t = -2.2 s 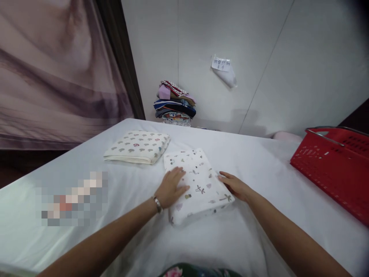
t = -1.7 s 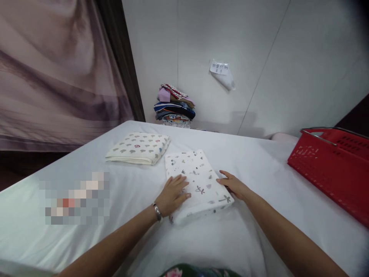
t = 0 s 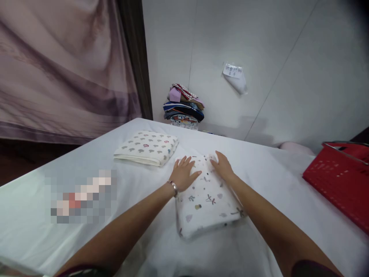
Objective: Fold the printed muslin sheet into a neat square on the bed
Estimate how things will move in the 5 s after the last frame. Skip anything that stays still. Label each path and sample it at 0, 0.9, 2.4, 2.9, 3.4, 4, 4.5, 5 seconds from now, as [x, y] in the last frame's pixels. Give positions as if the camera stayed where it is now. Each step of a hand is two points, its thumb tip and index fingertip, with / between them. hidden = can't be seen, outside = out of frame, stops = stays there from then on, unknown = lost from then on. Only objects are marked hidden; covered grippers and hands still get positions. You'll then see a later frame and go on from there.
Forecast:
white printed muslin sheet: [205, 194] [203, 189] [210, 187] stops
left hand: [200, 173]/[195, 163] [184, 180]/[180, 170] [231, 203]/[228, 202] [235, 208]/[233, 205] [234, 206]/[232, 197] [193, 204]/[188, 192] [219, 227]/[220, 209] [217, 222]/[220, 212]
right hand: [210, 161]/[214, 152] [229, 199]/[230, 183] [250, 211]/[245, 205] [241, 215]/[242, 212] [245, 216]/[243, 217] [251, 214]/[252, 217] [249, 215]/[247, 216] [247, 220]/[247, 222]

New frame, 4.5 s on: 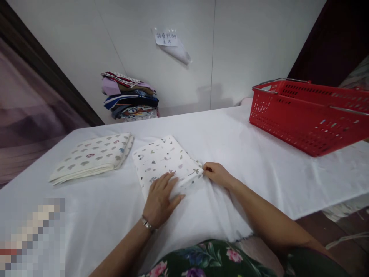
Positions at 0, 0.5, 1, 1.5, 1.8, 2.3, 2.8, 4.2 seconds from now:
left hand: [179, 194]/[177, 179] [176, 191]/[179, 182] [183, 194]/[184, 184] [175, 186]/[172, 174] [161, 177]/[158, 168] [152, 174]/[144, 167] stops
right hand: [205, 172]/[204, 173] [203, 177]/[203, 178] [203, 176]/[202, 177] [199, 176]/[196, 172] [198, 174]/[197, 170] [181, 157]/[186, 156] [182, 154]/[185, 155] [173, 139]/[177, 142]

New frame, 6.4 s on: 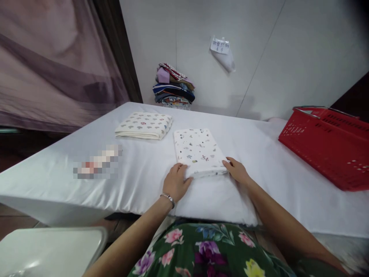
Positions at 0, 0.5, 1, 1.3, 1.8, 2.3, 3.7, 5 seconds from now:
white printed muslin sheet: [199, 152] [197, 152] [196, 154] [197, 152] [197, 152] [197, 154] [182, 138] [182, 137]
left hand: [190, 177]/[187, 167] [183, 175]/[186, 167] [176, 179]/[181, 171] [179, 178]/[182, 169] [192, 178]/[193, 162] [188, 168]/[189, 158] [206, 136]/[202, 133] [202, 131]/[200, 130]
right hand: [224, 161]/[225, 159] [223, 163]/[223, 158] [220, 167]/[220, 160] [220, 167]/[221, 160] [200, 143]/[200, 133] [202, 142]/[205, 135] [210, 134]/[211, 130] [206, 131]/[208, 128]

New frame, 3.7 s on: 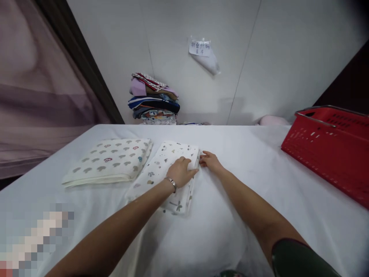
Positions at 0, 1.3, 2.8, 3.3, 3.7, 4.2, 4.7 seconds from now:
white printed muslin sheet: [165, 173] [166, 171] [168, 171] [171, 170] [171, 170] [173, 172] [172, 175]
left hand: [197, 169]/[191, 162] [191, 158]/[189, 156] [198, 161]/[198, 151] [201, 182]/[198, 167] [194, 211]/[195, 188] [178, 214]/[194, 199] [172, 218]/[183, 198]
right hand: [202, 158]/[202, 151] [197, 155]/[200, 148] [202, 150]/[200, 149] [202, 150]/[201, 149] [201, 148]/[200, 152] [200, 151]/[200, 150] [200, 155]/[200, 150]

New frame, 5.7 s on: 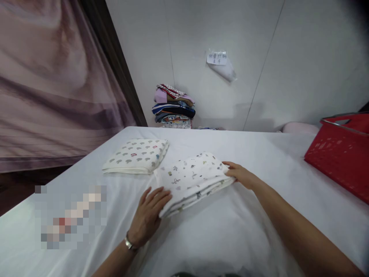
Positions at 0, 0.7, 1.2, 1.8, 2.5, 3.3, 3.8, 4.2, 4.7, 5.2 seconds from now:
white printed muslin sheet: [191, 178] [199, 205] [198, 206] [197, 206] [192, 208] [195, 205] [193, 204] [194, 209] stops
left hand: [155, 211]/[173, 197] [138, 240]/[164, 219] [152, 236]/[164, 223] [155, 233]/[160, 224] [157, 203]/[158, 195] [171, 181]/[166, 186] [171, 184]/[165, 191] [163, 207]/[150, 221] [163, 221]/[151, 230] [156, 251]/[160, 226]
right hand: [226, 174]/[221, 165] [241, 233]/[239, 208] [237, 252]/[226, 227] [237, 251]/[226, 230] [231, 219]/[225, 199] [213, 197]/[215, 180] [203, 226]/[199, 205] [202, 247]/[192, 225] [199, 247]/[189, 227] [237, 252]/[227, 229]

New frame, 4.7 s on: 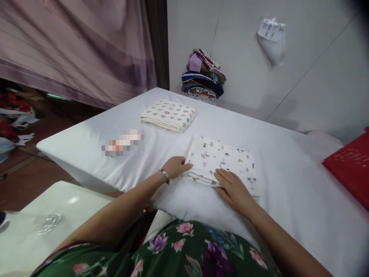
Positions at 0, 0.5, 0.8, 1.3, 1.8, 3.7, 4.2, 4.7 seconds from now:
white printed muslin sheet: [222, 164] [222, 165] [219, 163] [221, 163] [217, 164] [220, 157] [217, 156] [260, 162]
left hand: [192, 165]/[182, 168] [188, 180]/[192, 167] [184, 175]/[192, 167] [192, 171]/[195, 162] [206, 158]/[204, 146] [195, 148]/[196, 146] [193, 160]/[192, 140] [234, 144]/[231, 134]
right hand: [219, 188]/[213, 174] [246, 200]/[244, 183] [251, 199]/[243, 183] [248, 197]/[244, 179] [237, 164]/[240, 153] [252, 175]/[247, 158] [254, 168]/[247, 150] [310, 146]/[307, 122]

